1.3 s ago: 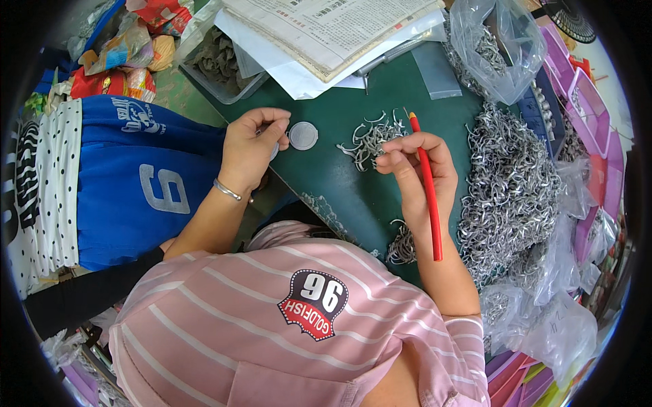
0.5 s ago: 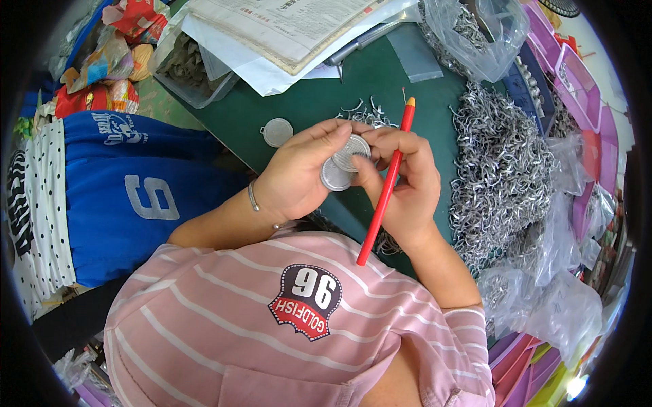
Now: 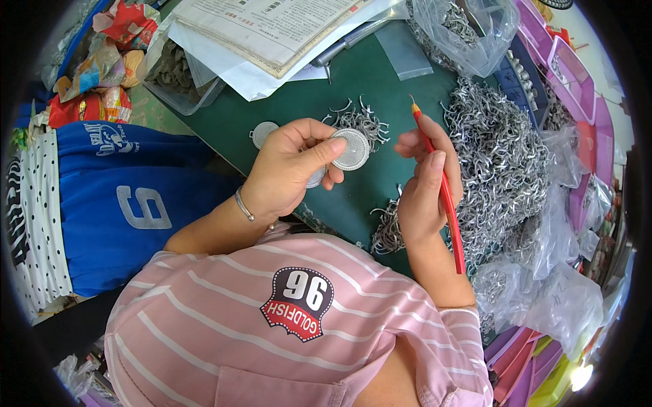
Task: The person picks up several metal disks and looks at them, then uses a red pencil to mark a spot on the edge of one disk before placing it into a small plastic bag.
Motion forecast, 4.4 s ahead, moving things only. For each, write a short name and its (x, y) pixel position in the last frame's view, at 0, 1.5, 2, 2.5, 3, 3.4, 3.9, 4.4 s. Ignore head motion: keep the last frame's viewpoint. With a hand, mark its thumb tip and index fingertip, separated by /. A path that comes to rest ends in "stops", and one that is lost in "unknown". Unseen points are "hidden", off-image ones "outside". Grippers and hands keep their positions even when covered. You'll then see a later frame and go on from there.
red pencil: (444, 187) (448, 176) (438, 208) (429, 212) (403, 224) (414, 220) (385, 224) (417, 213)
round metal disk: (348, 149) (348, 163) (342, 145) (340, 144) (339, 144) (340, 147) (338, 149) (334, 148)
left hand: (338, 142)/(341, 143) (339, 155)/(337, 153) (330, 136)/(333, 139) (326, 135)/(333, 140) (328, 133)/(333, 139) (327, 137)/(340, 141) (330, 144)/(356, 140) (328, 134)/(343, 126)
right hand: (436, 149)/(426, 119) (407, 152)/(403, 157) (398, 178)/(400, 180) (389, 177)/(399, 176) (364, 182)/(378, 187) (376, 184)/(393, 183) (350, 192)/(363, 189) (383, 179)/(397, 180)

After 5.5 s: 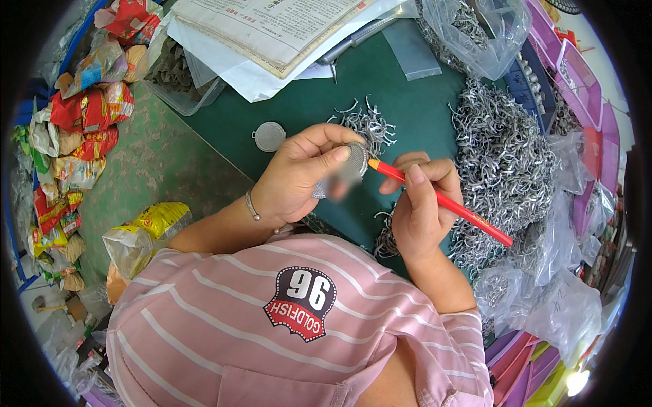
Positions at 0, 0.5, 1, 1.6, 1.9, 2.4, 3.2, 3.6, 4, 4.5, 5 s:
red pencil: (443, 199) (424, 221) (414, 226) (420, 224) (422, 225) (430, 222) (442, 205) (445, 203) (413, 208) (398, 201) (460, 206)
round metal disk: (350, 162) (350, 151) (349, 152) (350, 155) (352, 155) (350, 158) (346, 165) (262, 130) (266, 130) (272, 129) (272, 129)
round metal disk: (320, 189) (319, 185) (318, 186) (318, 189) (319, 188) (318, 189) (313, 188) (305, 176) (296, 164) (360, 156) (366, 153)
left hand: (345, 147)/(359, 141) (339, 141)/(355, 136) (340, 143)/(355, 136) (339, 145)/(356, 141) (341, 147)/(357, 144) (340, 148)/(357, 143) (338, 149)/(355, 144) (254, 117)/(254, 114) (265, 104)/(322, 109) (359, 121)/(387, 104) (366, 150)/(371, 148)
right hand: (411, 170)/(414, 180) (388, 187)/(398, 191) (373, 190)/(387, 192) (379, 187)/(394, 191) (383, 187)/(395, 190) (396, 184)/(403, 190) (414, 169)/(416, 177) (420, 168)/(419, 173) (382, 173)/(387, 157) (368, 174)/(397, 152) (452, 169)/(449, 136)

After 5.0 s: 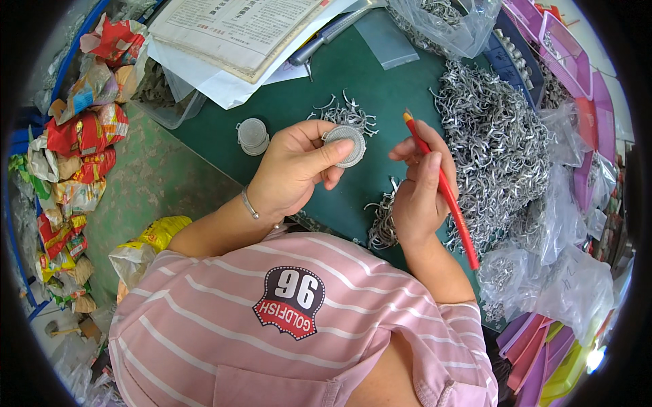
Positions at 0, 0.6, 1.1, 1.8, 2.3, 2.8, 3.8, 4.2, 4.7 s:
red pencil: (446, 188) (446, 195) (442, 192) (439, 184) (434, 190) (437, 198) (439, 190) (438, 195) (426, 208)
left hand: (344, 143)/(350, 140) (345, 148)/(349, 137) (348, 153)/(350, 141) (335, 137)/(361, 134) (337, 143)/(360, 140) (335, 138)/(358, 136) (337, 136)/(355, 131) (334, 134)/(354, 132) unknown
right hand: (433, 152)/(428, 119) (410, 162)/(417, 166) (399, 158)/(403, 166) (399, 155)/(403, 157) (390, 160)/(396, 164) (397, 168)/(404, 174) (400, 161)/(405, 169) (398, 167)/(403, 173) (379, 178)/(390, 179)

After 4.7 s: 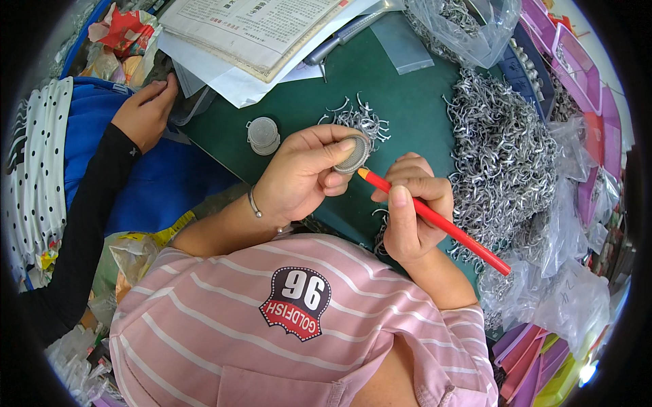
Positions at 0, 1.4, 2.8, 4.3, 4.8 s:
red pencil: (436, 219) (451, 208) (444, 219) (369, 222) (427, 188)
round metal disk: (266, 144) (266, 144) (280, 148) (360, 156) (300, 96)
round metal disk: (263, 131) (263, 131) (272, 142) (343, 154) (286, 107)
round metal disk: hidden (354, 141) (265, 141) (330, 163) (274, 122)
right hand: (391, 186)/(401, 188) (418, 170)/(422, 178) (399, 168)/(402, 174) (342, 182)/(384, 150) (403, 138)/(423, 123)

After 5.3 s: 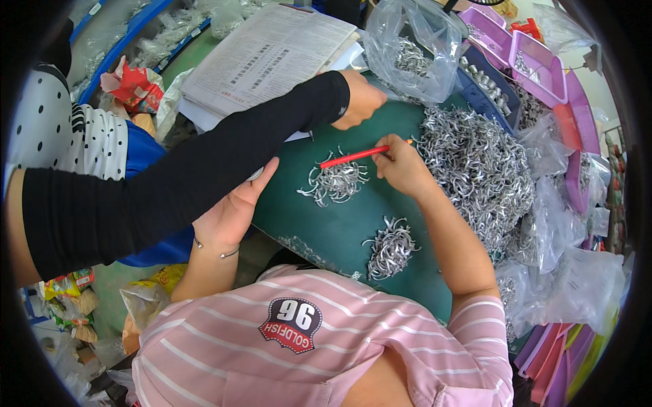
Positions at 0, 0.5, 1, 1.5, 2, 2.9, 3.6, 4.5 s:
red pencil: (365, 154) (291, 134) (279, 175) stops
round metal disk: (260, 145) (242, 135) (265, 150) (341, 167) hidden hidden (353, 153) hidden
round metal disk: (252, 155) (234, 146) (258, 156) (334, 167) hidden hidden (345, 153) hidden
round metal disk: (255, 173) (229, 159) (250, 165) (326, 167) (349, 175) (336, 177) (333, 153) hidden
small clear plastic bag: (359, 97) (359, 97) (359, 97) (341, 127) (347, 139) (354, 142) (367, 135) (355, 131)
left hand: (191, 161)/(229, 132) (183, 150)/(231, 127) (246, 160)/(257, 136) (332, 152)/(341, 152) (355, 152)/(354, 159) (343, 154)/(349, 161) (341, 149)/(339, 139) (344, 137)/(344, 121)
right hand: (370, 156)/(374, 149) (314, 131)/(308, 118) (384, 115)/(383, 116) (370, 136)/(364, 134) (366, 163)/(365, 165) (358, 165)/(363, 162) (370, 158)/(377, 160) (366, 145)/(368, 144)

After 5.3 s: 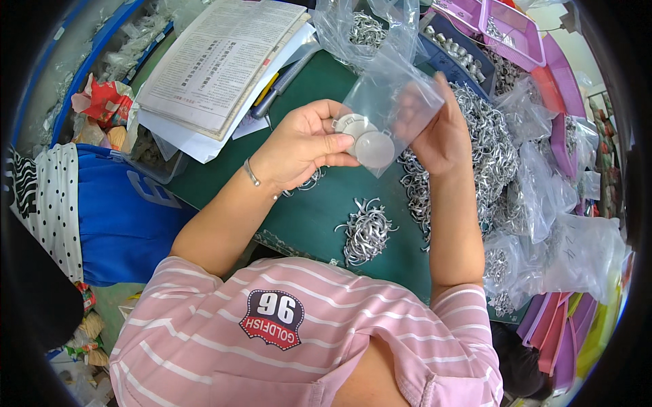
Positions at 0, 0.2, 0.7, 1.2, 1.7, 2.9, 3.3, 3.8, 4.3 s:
round metal disk: (348, 127) (347, 119) (350, 114) hidden hidden hidden hidden hidden hidden
round metal disk: (360, 136) (359, 129) (362, 126) (365, 132) (378, 138) (355, 145) (354, 148) (366, 143) (366, 148)
round metal disk: (374, 149) (375, 138) (375, 140) (376, 139) (391, 137) (371, 140) (370, 147) (387, 135) (384, 147)
small clear plastic bag: (389, 107) (382, 101) (394, 97) (404, 128) (416, 135) (378, 159) (361, 150) (381, 159) (370, 148)
left hand: (351, 137)/(357, 117) (349, 135)/(355, 103) (339, 125)/(353, 101) (357, 150)/(363, 115) (358, 144)/(375, 119) (356, 156)/(357, 129) (354, 156)/(355, 133) (355, 157)/(353, 136) (345, 155)/(349, 139)
right hand: (437, 80)/(408, 88) (400, 114)/(390, 107) (398, 131)/(401, 122) (396, 138)/(404, 128) (404, 160)/(394, 111) (389, 152)/(388, 140) (383, 153)/(387, 142) (397, 146)/(403, 135) (378, 157)/(382, 143)

